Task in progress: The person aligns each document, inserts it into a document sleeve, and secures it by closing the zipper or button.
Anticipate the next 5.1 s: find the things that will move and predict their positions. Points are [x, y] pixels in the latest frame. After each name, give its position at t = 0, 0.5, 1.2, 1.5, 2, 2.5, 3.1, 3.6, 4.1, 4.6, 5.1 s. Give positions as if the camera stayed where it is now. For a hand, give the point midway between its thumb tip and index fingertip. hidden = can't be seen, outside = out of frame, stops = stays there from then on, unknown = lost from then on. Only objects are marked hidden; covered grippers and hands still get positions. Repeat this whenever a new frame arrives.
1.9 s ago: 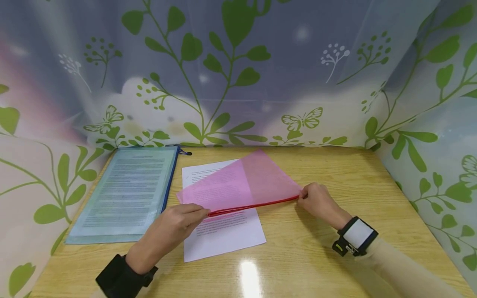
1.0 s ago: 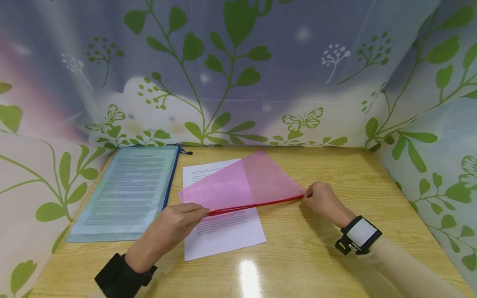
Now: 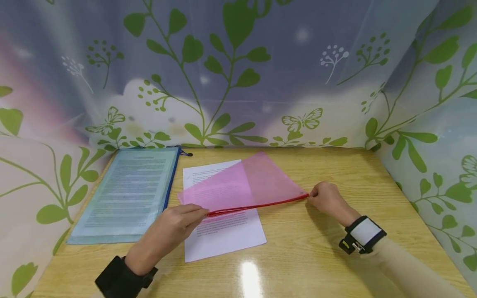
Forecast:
pink mesh document sleeve with red zipper: [242, 185] [242, 187] [242, 186] [242, 186] [242, 186] [243, 189] [242, 198] [240, 203] [238, 204] stops
left hand: [209, 214] [210, 215] [213, 214] [215, 214] [215, 215] [218, 222] [225, 238] [227, 214] [246, 192] [266, 188] [266, 199]
right hand: [306, 197] [308, 194] [317, 186] [321, 184] [303, 199] [268, 208] [267, 206] [264, 206] stops

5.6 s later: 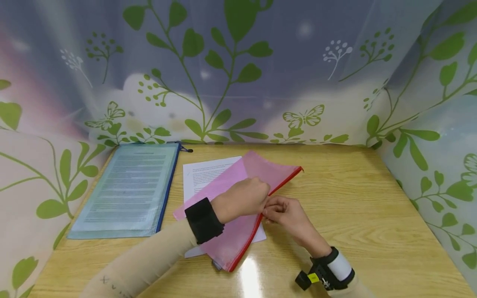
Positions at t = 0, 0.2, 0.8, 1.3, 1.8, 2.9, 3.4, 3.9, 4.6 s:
pink mesh document sleeve with red zipper: [236, 204] [235, 204] [235, 205] [232, 212] [232, 215] [212, 226] [206, 228] stops
left hand: [262, 198] [262, 200] [256, 193] [251, 191] [242, 192] [214, 198] [210, 198] stops
right hand: [262, 206] [262, 206] [265, 208] [271, 208] [272, 207] [249, 210] [256, 203] [258, 177] [252, 177]

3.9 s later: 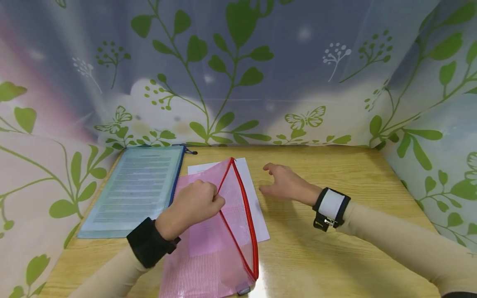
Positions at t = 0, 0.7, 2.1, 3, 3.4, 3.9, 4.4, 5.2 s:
white printed document with pink highlighting: [224, 205] [224, 205] [225, 204] [227, 203] [240, 203] [257, 206] [273, 208] [307, 205]
right hand: [261, 177] [255, 178] [250, 185] [255, 190] [269, 191] [282, 193] [297, 196] [333, 192]

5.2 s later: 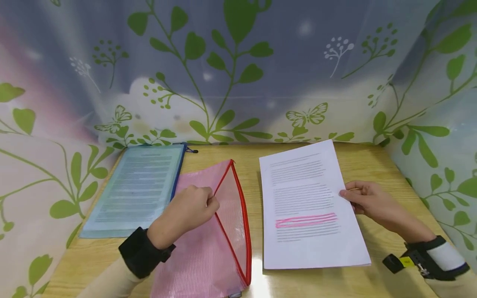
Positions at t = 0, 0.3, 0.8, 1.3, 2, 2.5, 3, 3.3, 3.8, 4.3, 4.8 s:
white printed document with pink highlighting: [308, 204] [323, 204] [326, 195] [304, 203] [282, 204] [277, 202] [273, 203] [272, 205] [271, 210] [266, 210] [263, 211]
right hand: [335, 191] [351, 188] [356, 175] [332, 175] [309, 180] [305, 179] [303, 181] [302, 184] [302, 187] [298, 189] [294, 192]

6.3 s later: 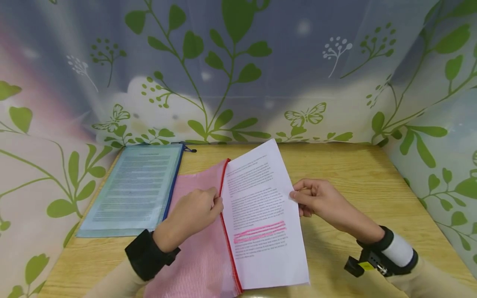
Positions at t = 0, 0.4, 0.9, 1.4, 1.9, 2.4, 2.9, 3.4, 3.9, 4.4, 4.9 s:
white printed document with pink highlighting: [257, 213] [255, 213] [251, 212] [248, 213] [245, 213] [242, 214] [240, 215] [238, 216] [234, 217] [229, 219] [225, 221]
right hand: [287, 193] [285, 194] [283, 194] [279, 195] [277, 195] [275, 197] [272, 197] [271, 198] [267, 199] [263, 201] [260, 203]

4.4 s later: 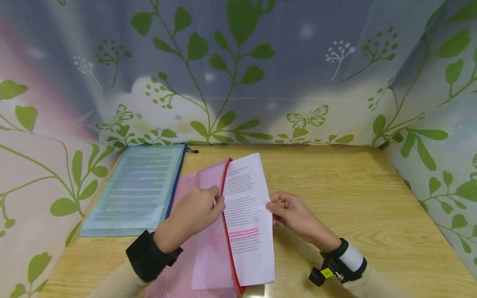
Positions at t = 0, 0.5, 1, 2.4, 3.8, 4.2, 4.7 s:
pink mesh document sleeve with red zipper: [197, 230] [197, 230] [197, 231] [199, 231] [202, 231] [205, 233] [206, 233]
white printed document with pink highlighting: [231, 219] [228, 221] [224, 222] [213, 227] [207, 229] stops
right hand: [265, 202] [262, 204] [259, 205] [247, 210] [239, 212] stops

